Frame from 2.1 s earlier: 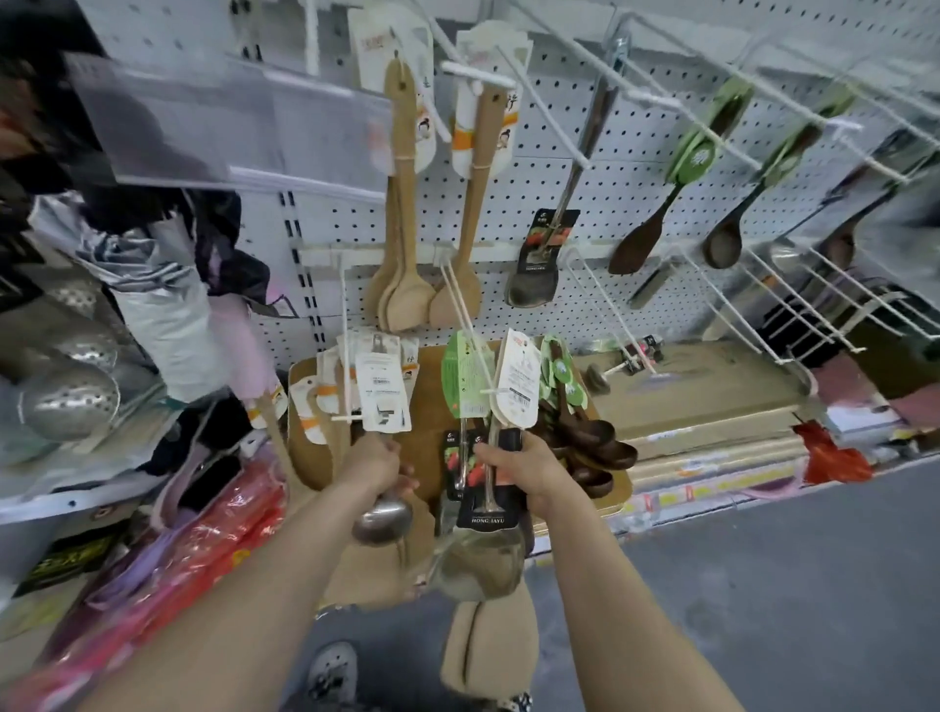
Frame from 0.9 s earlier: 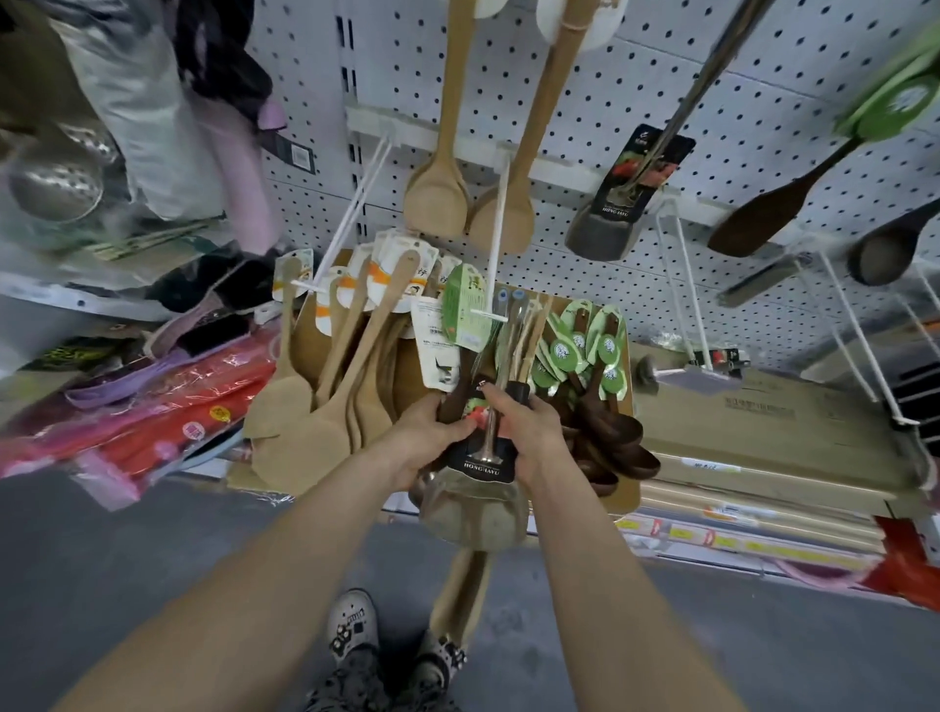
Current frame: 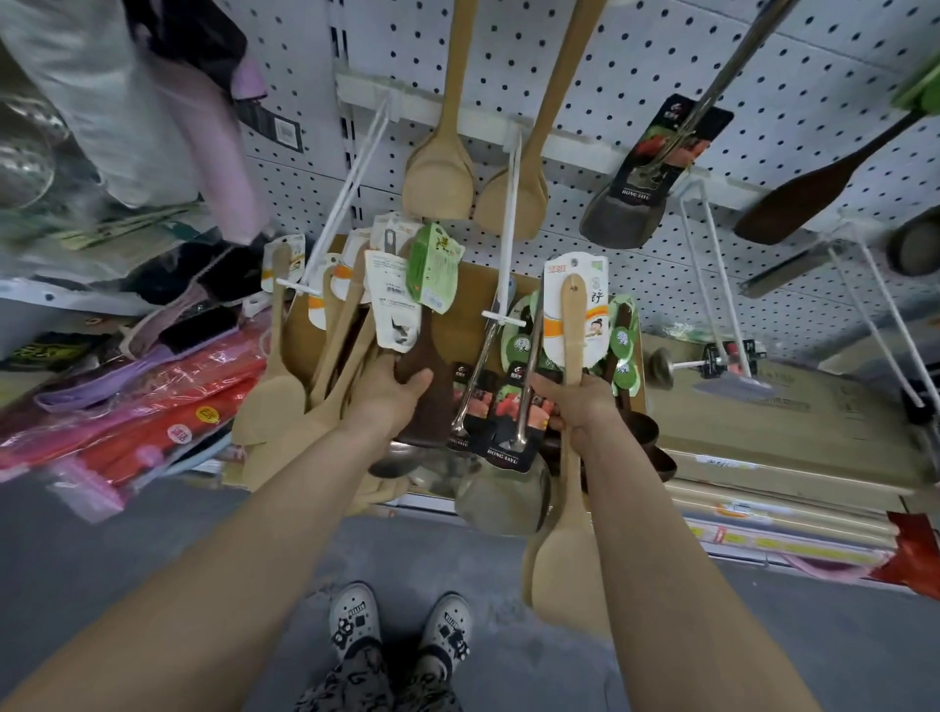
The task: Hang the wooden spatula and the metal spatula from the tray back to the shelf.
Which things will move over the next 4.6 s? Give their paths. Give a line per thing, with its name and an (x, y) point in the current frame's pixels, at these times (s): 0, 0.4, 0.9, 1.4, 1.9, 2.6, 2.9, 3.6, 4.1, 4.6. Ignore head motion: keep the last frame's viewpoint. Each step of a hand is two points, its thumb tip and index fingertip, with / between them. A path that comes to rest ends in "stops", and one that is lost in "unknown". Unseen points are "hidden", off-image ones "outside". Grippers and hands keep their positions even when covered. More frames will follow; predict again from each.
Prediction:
small steel ladle with card: (391, 367) (394, 367) (430, 377) (442, 390) (442, 383) (314, 349) (317, 349) (379, 353) (524, 415) (637, 431)
steel spatulas with black labels: (517, 423) (476, 400) stops
dark wooden spatula with green tag: (426, 345) (426, 347) (467, 367) (524, 365) stops
light wooden spatulas with white-orange tags: (570, 455) (544, 440) (538, 457) (580, 455) (519, 454) (388, 379) (383, 386) (410, 379) (432, 385) (432, 385)
left hand: (427, 365)/(419, 364) (423, 368)/(414, 367) (457, 386)/(461, 381) (461, 404)/(481, 394) (449, 390)/(467, 391) (268, 350)/(288, 359) (259, 361)/(284, 355) (381, 350)/(396, 367) (614, 454)/(641, 462) (743, 461)/(764, 473)
right hand: (528, 377)/(546, 390) (510, 360)/(523, 365) (480, 395)/(505, 390) (551, 411)/(566, 408) (527, 374)/(520, 381) (394, 283)/(383, 289) (386, 326)/(386, 326) (440, 351)/(438, 342) (648, 426)/(627, 421) (764, 423)/(751, 415)

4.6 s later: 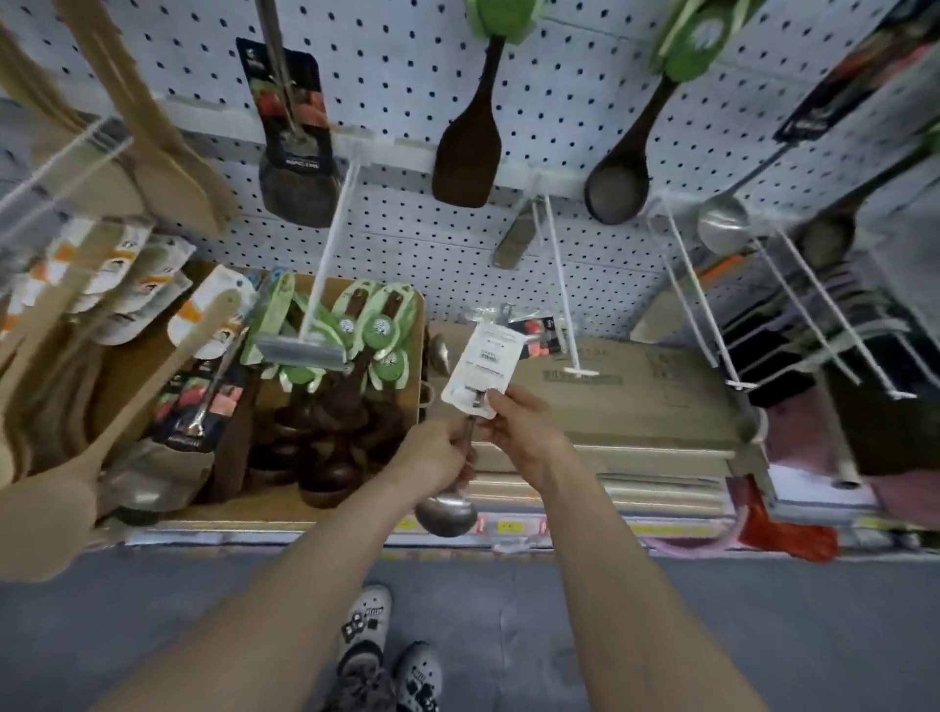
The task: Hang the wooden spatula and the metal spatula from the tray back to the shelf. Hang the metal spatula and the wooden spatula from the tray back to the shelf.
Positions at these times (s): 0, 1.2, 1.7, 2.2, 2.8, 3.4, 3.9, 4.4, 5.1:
small steel ladle with card: (468, 426) (518, 375) (526, 383) (525, 377) (554, 363) (554, 363) (554, 363) hidden hidden
left hand: (461, 440)/(475, 449) (476, 382)/(475, 367) (482, 399)/(486, 385) (454, 413)/(464, 395) (386, 408)/(400, 374) unknown
right hand: (485, 395)/(475, 388) (525, 383)/(527, 377) (491, 404)/(492, 397) (476, 409)/(479, 395) (480, 410)/(473, 372) outside unknown

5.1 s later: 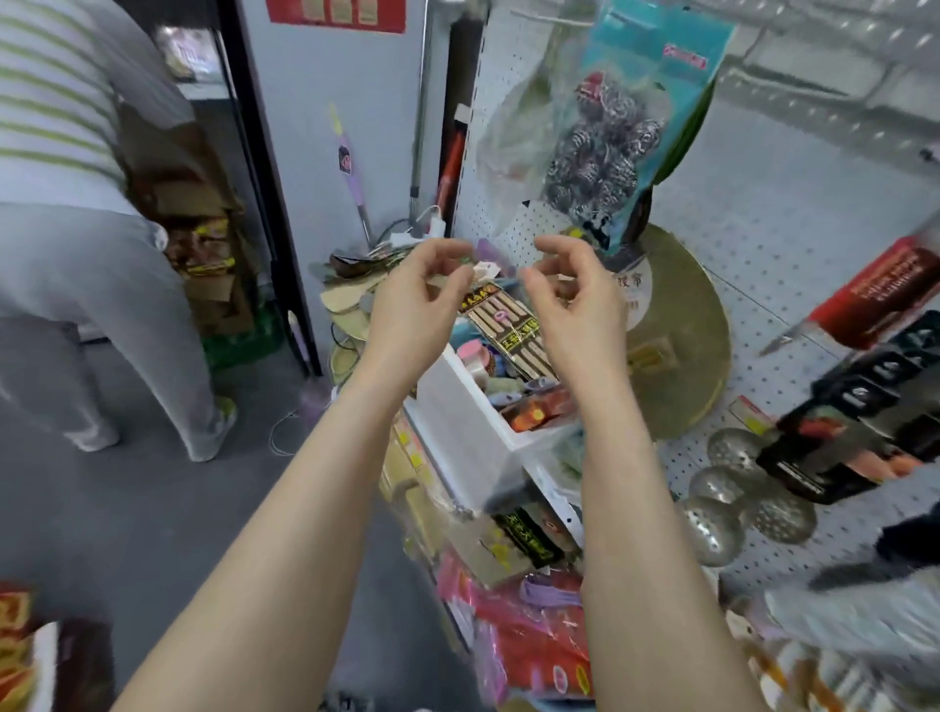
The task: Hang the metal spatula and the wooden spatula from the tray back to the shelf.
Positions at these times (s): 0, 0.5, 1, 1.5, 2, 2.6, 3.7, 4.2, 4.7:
bunch of mostly steel spatulas: hidden hidden hidden (396, 253) (396, 253) (388, 258) (381, 268) (379, 273) (399, 278)
bunch of mostly wooden spatulas: hidden (428, 322) (428, 322) (428, 322) (428, 322) (418, 324) (394, 321) (402, 322) (432, 340)
left hand: (468, 266)/(472, 251) (384, 176)/(392, 166) (385, 163)/(392, 158) (377, 158)/(383, 152) (385, 216)/(392, 215) (394, 259)/(404, 245) (382, 270)/(383, 256) (388, 269)/(388, 259) (416, 272)/(410, 266)
right hand: (529, 268)/(532, 244) (434, 190)/(442, 176) (420, 167)/(429, 159) (427, 182)/(433, 177) (416, 232)/(422, 234) (421, 270)/(435, 270) (381, 267)/(402, 280) (392, 264)/(409, 276) (432, 273)/(438, 286)

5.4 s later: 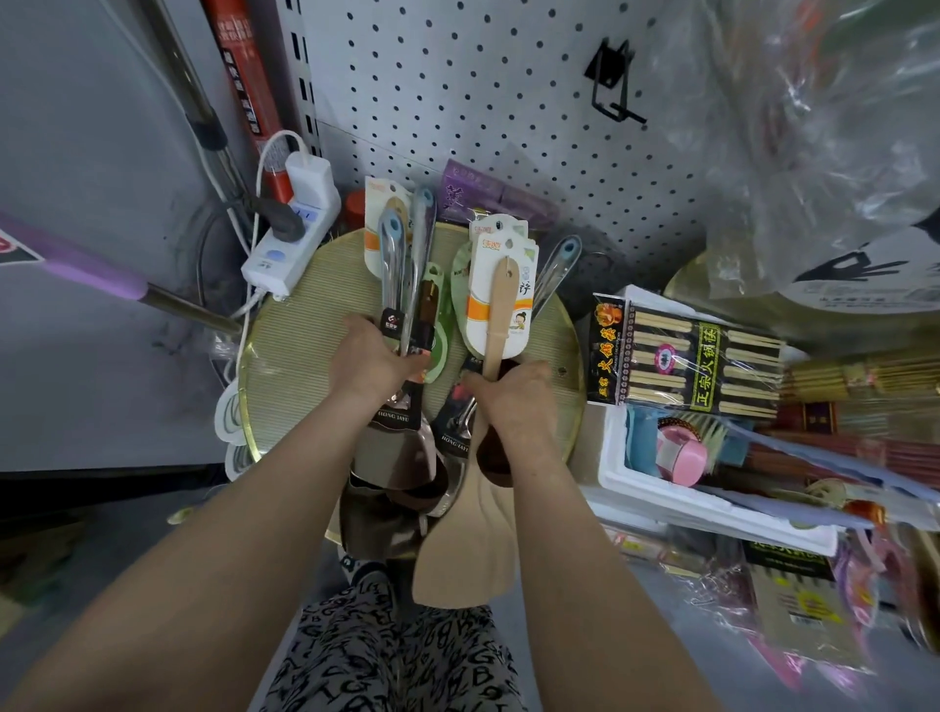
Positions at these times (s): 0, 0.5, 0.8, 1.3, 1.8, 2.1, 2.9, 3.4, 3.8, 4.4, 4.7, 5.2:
bunch of mostly steel spatulas: (397, 385) (393, 392) (352, 401) (338, 401) (338, 409) (324, 407) (303, 411) (336, 404) (395, 450) outside outside outside
bunch of mostly wooden spatulas: (485, 411) (480, 415) (469, 418) (445, 408) (445, 419) (461, 413) (438, 409) (480, 412) (544, 454) outside outside outside
left hand: (431, 358)/(375, 333) (436, 359)/(404, 348) (391, 372)/(365, 346) (373, 370)/(346, 348) (372, 381)/(347, 360) (359, 386)/(341, 360) (338, 400)/(316, 368) (382, 373)/(366, 347) (475, 423)/(434, 381) outside outside outside
right hand: (452, 383)/(518, 379) (457, 363)/(510, 363) (444, 370)/(488, 359) (409, 371)/(464, 340) (411, 382)/(455, 372) (431, 382)/(455, 374) (405, 369)/(439, 361) (432, 366)/(467, 362) (505, 414)/(537, 410) outside outside outside

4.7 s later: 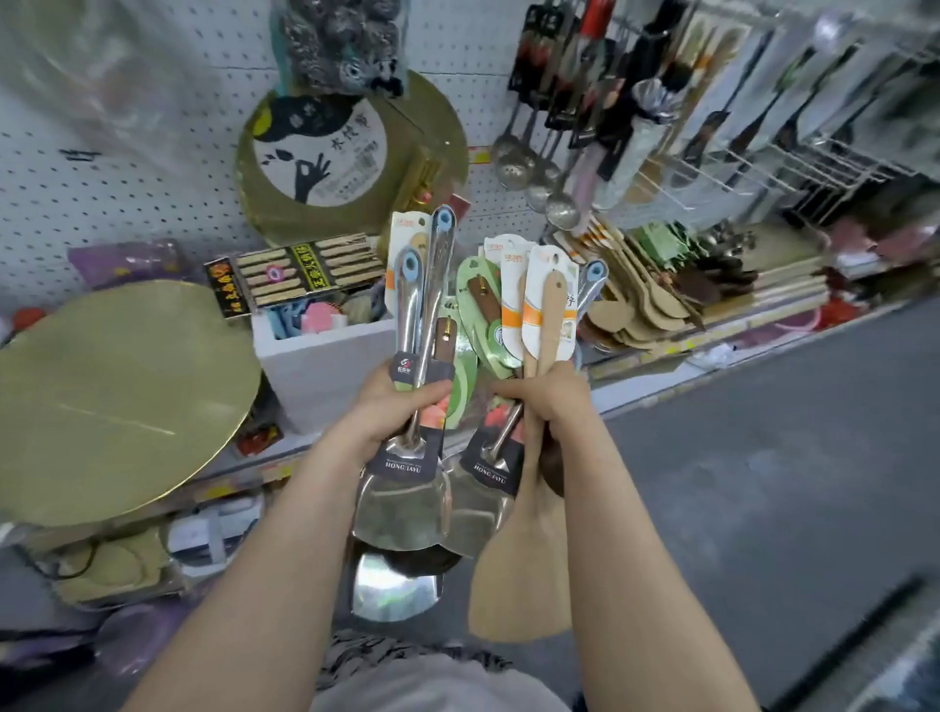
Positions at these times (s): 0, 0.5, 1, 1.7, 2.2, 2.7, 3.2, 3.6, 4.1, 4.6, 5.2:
bunch of mostly steel spatulas: (414, 414) (596, 401) (666, 373) (820, 357) (802, 317) (772, 304) (746, 315) (730, 294) (705, 284) (699, 277) (710, 277)
bunch of mostly wooden spatulas: (533, 433) (706, 471) (775, 460) (926, 422) (896, 363) (857, 331) (816, 319) (784, 294) (728, 273) (709, 259) (745, 277)
left hand: (453, 390)/(437, 374) (654, 386)/(630, 374) (710, 367)/(708, 360) (863, 347)/(856, 341) (849, 300)/(826, 300) (808, 282)/(778, 286) (768, 284)/(728, 297) (758, 258)/(707, 279) (726, 250)/(681, 272) (709, 251)/(685, 260) (723, 243)/(690, 259)
right hand: (491, 389)/(521, 390) (683, 408)/(708, 424) (760, 396)/(772, 419) (900, 369)/(904, 384) (872, 320)/(875, 331) (826, 301)/(826, 309) (789, 301)/(788, 304) (756, 276)/(756, 279) (705, 253)/(706, 255) (689, 247)/(691, 247) (723, 266)/(722, 264)

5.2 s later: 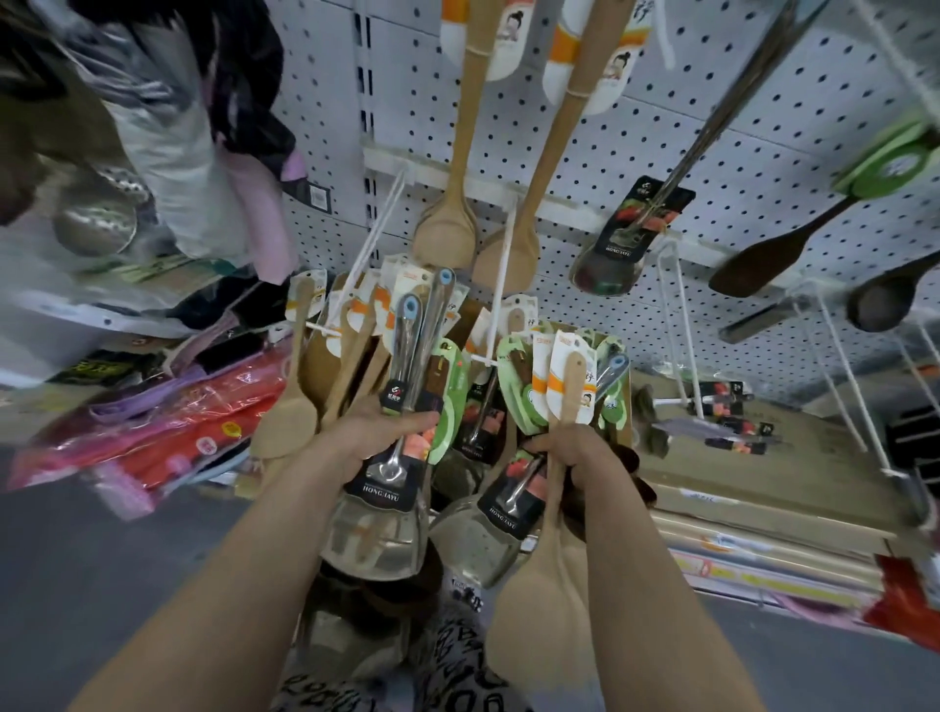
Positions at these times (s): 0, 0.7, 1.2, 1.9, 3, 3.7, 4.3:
bunch of mostly steel spatulas: (392, 462) (406, 466) (407, 457) (409, 451) (425, 466) (418, 472) (412, 458)
bunch of mostly wooden spatulas: (551, 492) (566, 478) (537, 440) (540, 427) (543, 445) (534, 448) (567, 442)
left hand: (449, 418)/(423, 409) (455, 422)/(439, 415) (445, 413)/(435, 407) (448, 406)/(432, 397) (467, 425)/(456, 416) (456, 428)/(445, 419) (453, 414)/(440, 403)
right hand: (526, 450)/(538, 447) (552, 442)/(555, 436) (511, 407)/(518, 398) (518, 393)/(529, 374) (521, 399)/(536, 393) (509, 416)/(525, 411) (530, 410)/(553, 406)

